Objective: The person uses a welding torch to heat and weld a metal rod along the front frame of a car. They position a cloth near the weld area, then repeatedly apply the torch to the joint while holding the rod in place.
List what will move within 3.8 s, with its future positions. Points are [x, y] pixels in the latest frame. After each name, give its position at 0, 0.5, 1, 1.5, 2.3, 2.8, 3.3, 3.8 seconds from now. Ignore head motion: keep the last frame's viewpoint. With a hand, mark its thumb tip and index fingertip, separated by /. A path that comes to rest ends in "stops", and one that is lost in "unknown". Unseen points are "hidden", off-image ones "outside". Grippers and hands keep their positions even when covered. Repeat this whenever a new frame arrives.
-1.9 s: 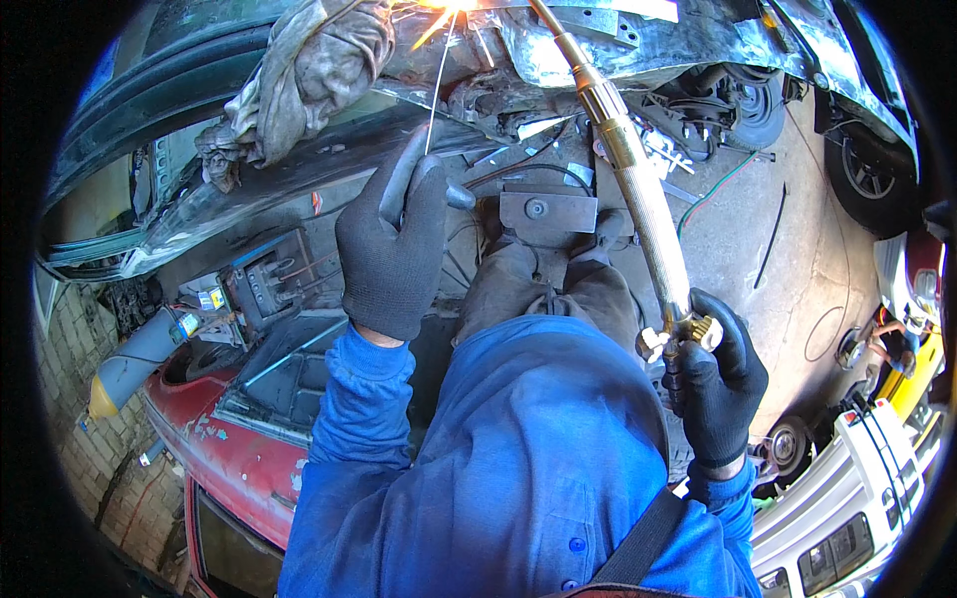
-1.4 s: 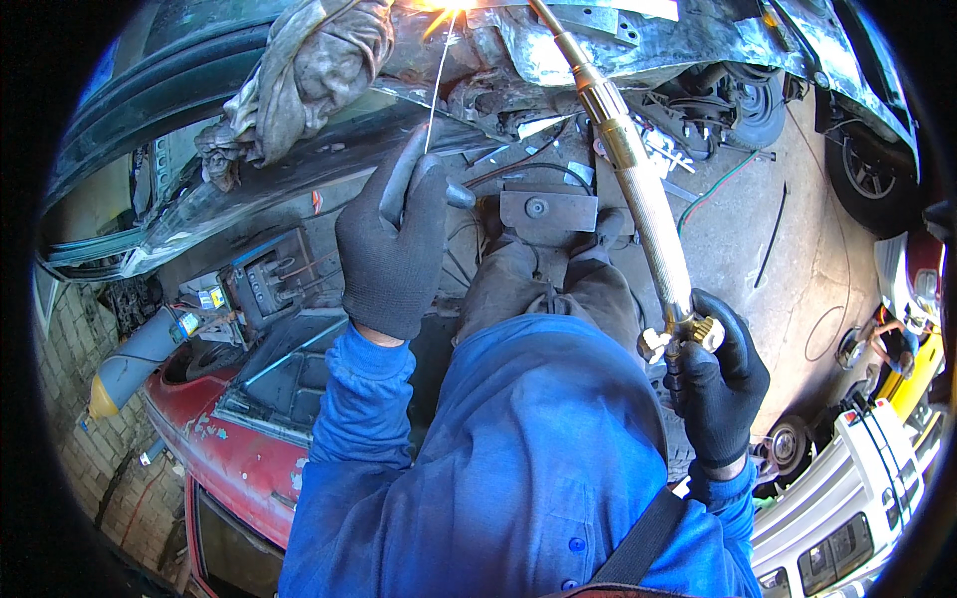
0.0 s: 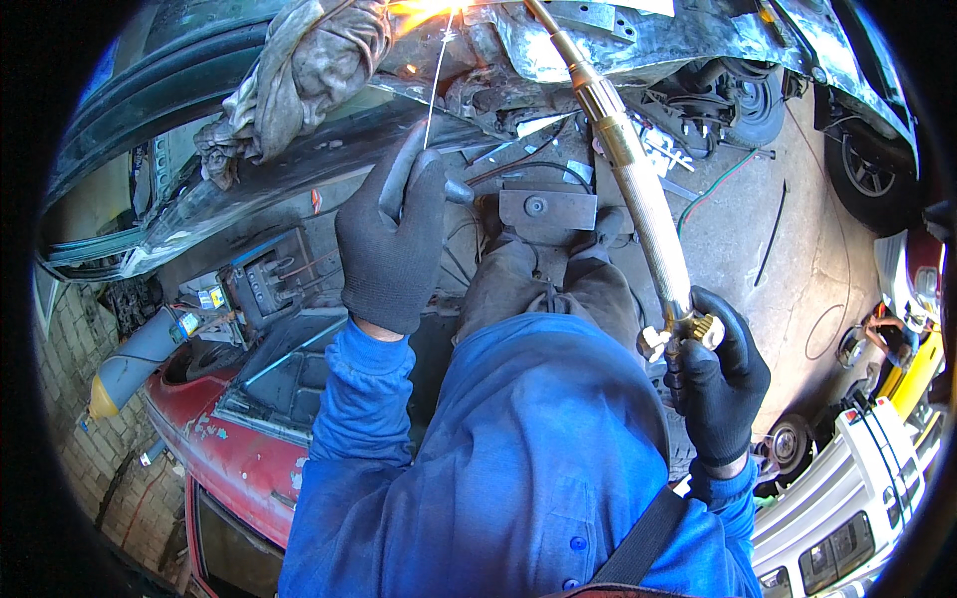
brass welding torch: [624, 154] [624, 154] [622, 155] [622, 156] [633, 204] [433, 383] [441, 403] [428, 371]
thin metal filler rod: [437, 81] [436, 80] [436, 81] [436, 81] [428, 163] [327, 300] [392, 352] [377, 314]
left hand: [434, 165]/[420, 128] [435, 166]/[420, 132] [434, 166]/[420, 132] [434, 164]/[421, 133] [486, 258]/[485, 217] [474, 384]/[417, 362] [466, 393]/[445, 392] [438, 362]/[440, 343]
right hand: [685, 343]/[698, 299] [687, 343]/[699, 300] [687, 344]/[699, 300] [687, 348]/[699, 304] [711, 387]/[713, 321] [804, 42]/outside unknown

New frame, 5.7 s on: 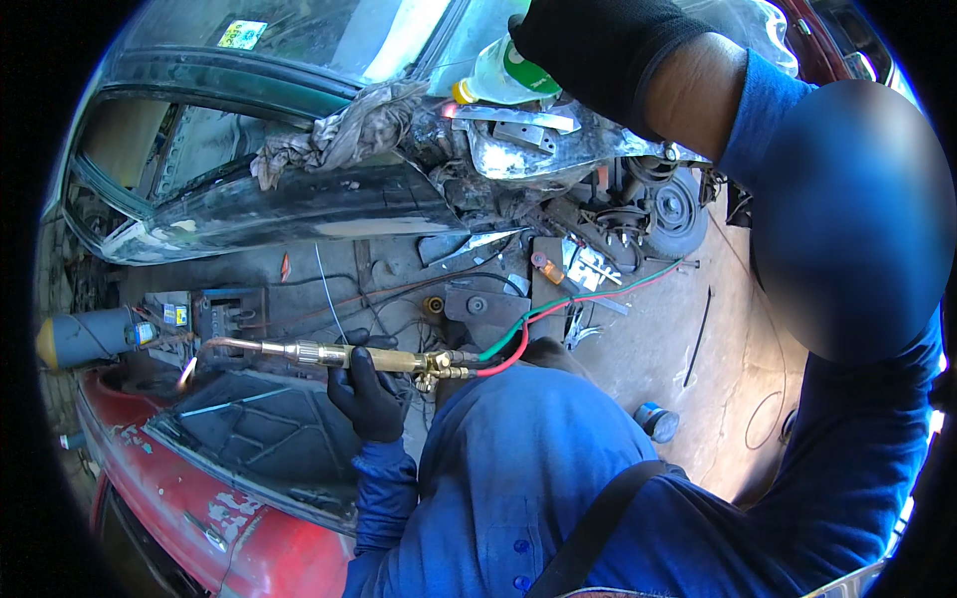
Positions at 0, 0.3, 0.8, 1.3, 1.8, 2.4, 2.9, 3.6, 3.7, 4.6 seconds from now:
brass welding torch: [356, 357] [350, 352] [349, 348] [346, 345] [347, 350] [332, 347] stops
clear plastic bottle with green label and yellow cap: hidden hidden hidden hidden outside outside outside [417, 5] [419, 6] [433, 5]

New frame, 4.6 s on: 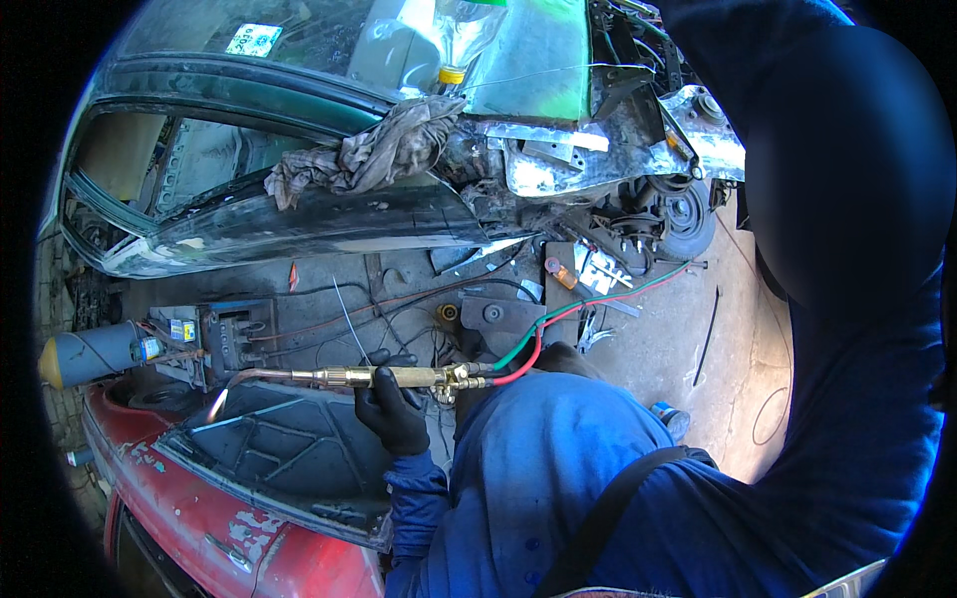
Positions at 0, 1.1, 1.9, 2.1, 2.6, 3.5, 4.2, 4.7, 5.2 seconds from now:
brass welding torch: [359, 377] [361, 372] [360, 372] [359, 368] [365, 367] [409, 398] [451, 390] [486, 354] [547, 310]
thin metal filler rod: [348, 321] [350, 317] [351, 317] [350, 311] [340, 306] [377, 333] [428, 328] [489, 287] [571, 262]
clear plastic bottle with green label and yellow cap: [468, 18] [473, 18] [524, 27] [580, 37] [572, 76] [657, 48] hidden hidden hidden
left hand: [381, 369]/[386, 358] [380, 365]/[386, 354] [382, 366]/[389, 359] [378, 359]/[385, 353] [367, 356]/[379, 350] [414, 388]/[414, 370] [466, 378]/[461, 366] [514, 344]/[516, 333] [575, 318]/[571, 318]
right hand: outside outside outside outside [613, 85]/[596, 37] [686, 14]/[695, 15] [654, 74]/[647, 53] [602, 342]/[571, 326] [643, 385]/[617, 350]

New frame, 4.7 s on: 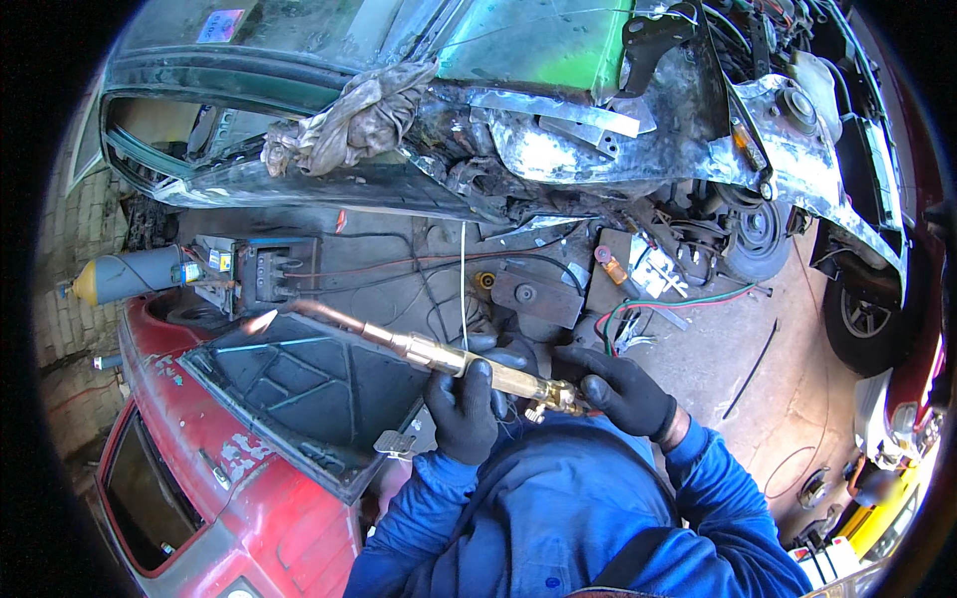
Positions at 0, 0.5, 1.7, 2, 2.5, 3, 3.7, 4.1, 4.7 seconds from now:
brass welding torch: [446, 360] [529, 327] [636, 358] [646, 361] [626, 357] [569, 320] [567, 283] [550, 288] [564, 282]
thin metal filler rod: [464, 287] [573, 275] [500, 214] [513, 291] [477, 214] [466, 134] [467, 129] [458, 129] [468, 132]
left hand: [474, 359]/[488, 345] [556, 347]/[560, 341] [452, 250]/[477, 247] [457, 305]/[476, 298] [415, 256]/[432, 233] [396, 196]/[410, 162] [407, 178]/[422, 144] [391, 181]/[406, 150] [406, 181]/[418, 146]
right hand: [584, 382]/[564, 347] [612, 450]/[607, 391] [575, 476]/[590, 457] [571, 480]/[589, 459] [550, 480]/[566, 451] [520, 456]/[536, 432] [517, 424]/[539, 397] stops

